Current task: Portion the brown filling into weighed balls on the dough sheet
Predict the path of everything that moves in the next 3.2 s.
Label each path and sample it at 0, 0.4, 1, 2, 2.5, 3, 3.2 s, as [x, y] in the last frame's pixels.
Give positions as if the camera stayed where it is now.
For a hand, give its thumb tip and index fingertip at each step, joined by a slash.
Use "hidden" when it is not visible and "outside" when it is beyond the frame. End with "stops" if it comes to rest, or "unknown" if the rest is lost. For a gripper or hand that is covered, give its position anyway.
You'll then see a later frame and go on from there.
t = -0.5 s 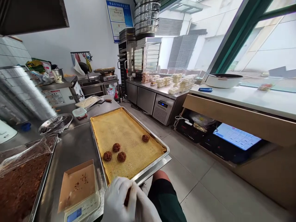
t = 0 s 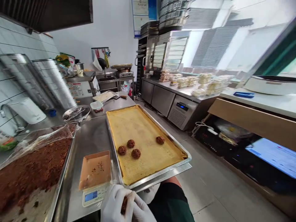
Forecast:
brown filling ball: hidden hidden [117, 198] [87, 175] [85, 178] [85, 178] [88, 176]
small lump of brown filling: [124, 205] [127, 213] [132, 200] [131, 202] [122, 207] [128, 208] [128, 208]
left hand: [129, 193]/[131, 196] [131, 197]/[133, 203] [123, 188]/[122, 197] [89, 190]/[88, 184] [92, 203]/[95, 193] [108, 200]/[114, 195] [87, 179]/[91, 171]
right hand: [127, 198]/[124, 195] [125, 198]/[123, 196] [121, 198]/[118, 191] [130, 186]/[125, 187] [124, 195]/[117, 191] [124, 199]/[119, 196] [126, 199]/[121, 197]

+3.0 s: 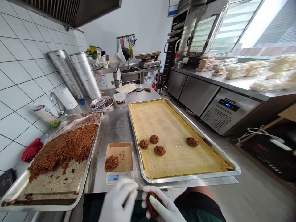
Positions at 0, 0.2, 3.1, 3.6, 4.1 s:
brown filling ball: [111, 163] [114, 162] hidden [189, 146] hidden
small lump of brown filling: [153, 204] [153, 204] [216, 203] [128, 191] [75, 184]
left hand: [132, 189]/[138, 186] [113, 163]/[116, 157] [196, 144]/[188, 138] [157, 191]/[159, 173] [47, 148]/[45, 144]
right hand: [149, 194]/[143, 189] [151, 194]/[145, 190] [233, 192]/[211, 182] unknown

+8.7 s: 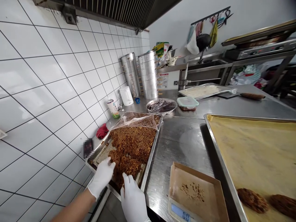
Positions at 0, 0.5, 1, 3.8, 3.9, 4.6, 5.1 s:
large clump of brown filling: [125, 168] [126, 168] [128, 169] [119, 163] [121, 164] [119, 160] [144, 157]
right hand: [128, 187]/[124, 173] [131, 182]/[129, 169] unknown

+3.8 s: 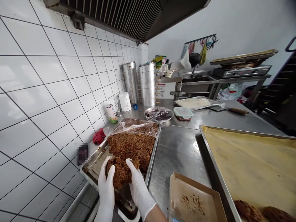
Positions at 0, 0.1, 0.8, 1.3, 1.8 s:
large clump of brown filling: [121, 172] [123, 174] [121, 170] [146, 167] [143, 172]
small piece of brown filling: hidden hidden hidden [128, 169] [118, 157]
left hand: [112, 165]/[109, 156] [115, 168]/[109, 158] [118, 160]/[114, 154] [131, 168]/[130, 160] [120, 164]/[120, 150]
right hand: [131, 160]/[129, 157] [137, 158]/[129, 159] [140, 153]/[131, 153] [159, 153]/[148, 150] [157, 162]/[146, 157]

